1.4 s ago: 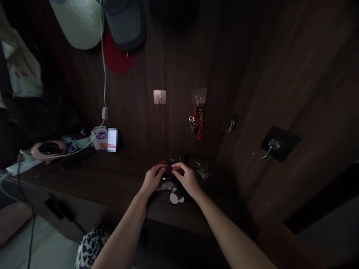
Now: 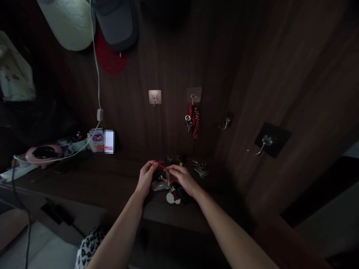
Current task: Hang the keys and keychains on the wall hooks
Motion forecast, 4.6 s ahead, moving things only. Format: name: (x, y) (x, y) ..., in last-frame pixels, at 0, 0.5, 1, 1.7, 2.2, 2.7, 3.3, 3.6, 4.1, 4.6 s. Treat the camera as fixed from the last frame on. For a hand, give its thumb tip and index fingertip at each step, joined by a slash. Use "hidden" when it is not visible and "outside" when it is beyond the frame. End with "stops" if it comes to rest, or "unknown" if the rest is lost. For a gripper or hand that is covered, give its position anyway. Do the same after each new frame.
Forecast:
key with red cord loop: (165, 171) (165, 172) (167, 170) (190, 146) (195, 112) (193, 114) (193, 116) stops
left hand: (157, 164)/(158, 166) (159, 164)/(158, 166) (165, 168)/(164, 170) (161, 166)/(161, 169) (161, 168)/(162, 170) (161, 168)/(162, 171) (162, 168)/(163, 171) (162, 168)/(163, 171) (156, 165)/(157, 164) (145, 167)/(146, 162)
right hand: (168, 170)/(165, 171) (168, 170)/(163, 170) (170, 167)/(170, 170) (190, 142)/(191, 145) (198, 108)/(197, 109) (195, 109)/(194, 110) (193, 120)/(197, 119) (194, 133)/(197, 132) (190, 156)/(191, 154) (192, 162)/(192, 159)

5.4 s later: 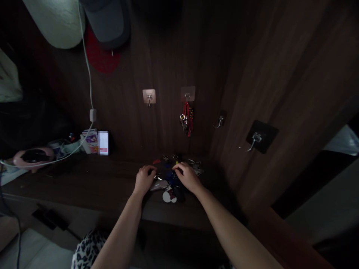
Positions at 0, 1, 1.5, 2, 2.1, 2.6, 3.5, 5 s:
clasp keychain with reddish tag: (156, 176) hidden hidden (164, 172) (163, 171) (148, 164) (149, 111) (151, 123)
left hand: (154, 171)/(157, 171) (163, 174)/(163, 172) (165, 173)/(167, 173) (165, 174)/(166, 173) (164, 172)/(165, 172) (147, 160)/(149, 162) (151, 107)/(151, 110) (161, 161)/(163, 156)
right hand: (176, 169)/(172, 170) (166, 174)/(166, 173) (172, 166)/(171, 168) (170, 167)/(169, 170) (171, 166)/(169, 169) (176, 171)/(173, 172) stops

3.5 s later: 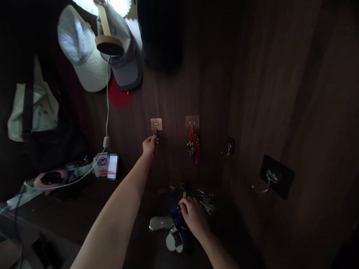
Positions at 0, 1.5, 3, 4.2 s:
clasp keychain with reddish tag: (155, 139) (157, 150) stops
key ring with red tag: (167, 189) (169, 187) (171, 194) (176, 195)
left hand: (157, 135)/(157, 137) (166, 191)/(169, 185) (167, 188)/(167, 184) (175, 196)/(175, 197)
right hand: (183, 204)/(179, 207) (182, 205)/(179, 206) (177, 197)/(174, 189) (179, 191)/(178, 195)

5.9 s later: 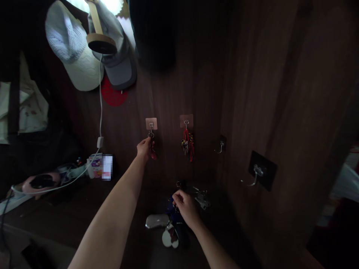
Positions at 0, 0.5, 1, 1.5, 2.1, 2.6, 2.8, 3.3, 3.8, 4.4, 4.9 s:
key ring with blue fob: hidden hidden (168, 205) (168, 205) (168, 205) (168, 205) (168, 205) (165, 204) (163, 203) (159, 199) (159, 197)
left hand: (152, 136)/(152, 139) (149, 151)/(150, 151) (149, 171)/(149, 170) (154, 183)/(154, 182) (168, 201)/(169, 200) (167, 215)/(171, 202) (164, 207)/(168, 200) (164, 205)/(168, 200) (169, 203)/(171, 200) (167, 194)/(168, 196) (162, 189)/(163, 191)
right hand: (173, 194)/(173, 200) (173, 194)/(173, 200) (174, 195)/(173, 200) (173, 195)/(173, 200) (189, 190)/(188, 194) (194, 190)/(191, 190) (184, 196)/(181, 193) (173, 207)/(170, 204) (173, 197)/(173, 199) (170, 196)/(171, 194) (170, 199)/(170, 190)

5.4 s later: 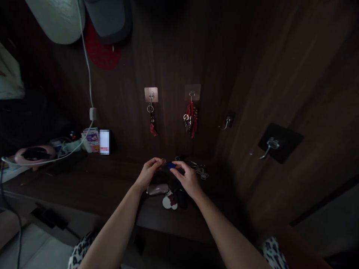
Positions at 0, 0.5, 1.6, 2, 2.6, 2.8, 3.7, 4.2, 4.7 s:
key ring with blue fob: (169, 166) (167, 167) (149, 160) (146, 128) (149, 109) (151, 113) stops
left hand: (162, 161)/(163, 164) (162, 162)/(162, 163) (150, 154)/(147, 152) (147, 122)/(146, 122) (149, 105)/(149, 103) (150, 107)/(149, 105) (160, 151)/(157, 150) (163, 164)/(163, 162) (168, 173)/(170, 172)
right hand: (173, 169)/(171, 164) (171, 168)/(171, 174) (187, 164)/(184, 165) (184, 164)/(182, 166) (182, 164)/(179, 167) (182, 164)/(179, 167) (183, 164)/(181, 166) (185, 165)/(182, 166) (182, 173)/(180, 174)

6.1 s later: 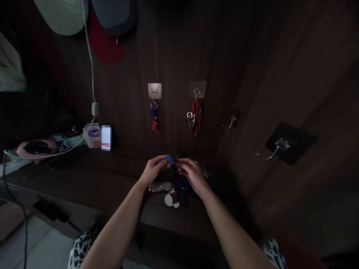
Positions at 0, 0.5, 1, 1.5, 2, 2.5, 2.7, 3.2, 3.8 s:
clasp keychain with blue fob: (171, 161) (172, 160) (177, 161) (176, 166) (172, 167) (169, 164) stops
left hand: (168, 161)/(170, 157) (168, 162)/(169, 155) (170, 164)/(173, 161) (174, 166)/(177, 167) (171, 163)/(172, 165) (166, 159)/(167, 161) (166, 158)/(166, 161) (167, 159)/(165, 162) (164, 157)/(162, 159)
right hand: (180, 164)/(179, 161) (185, 160)/(187, 157) (185, 159)/(187, 157) (180, 160)/(181, 159) (179, 160)/(177, 161) (172, 167)/(174, 163) (170, 169)/(173, 161) (172, 169)/(173, 160) (173, 169)/(174, 161)

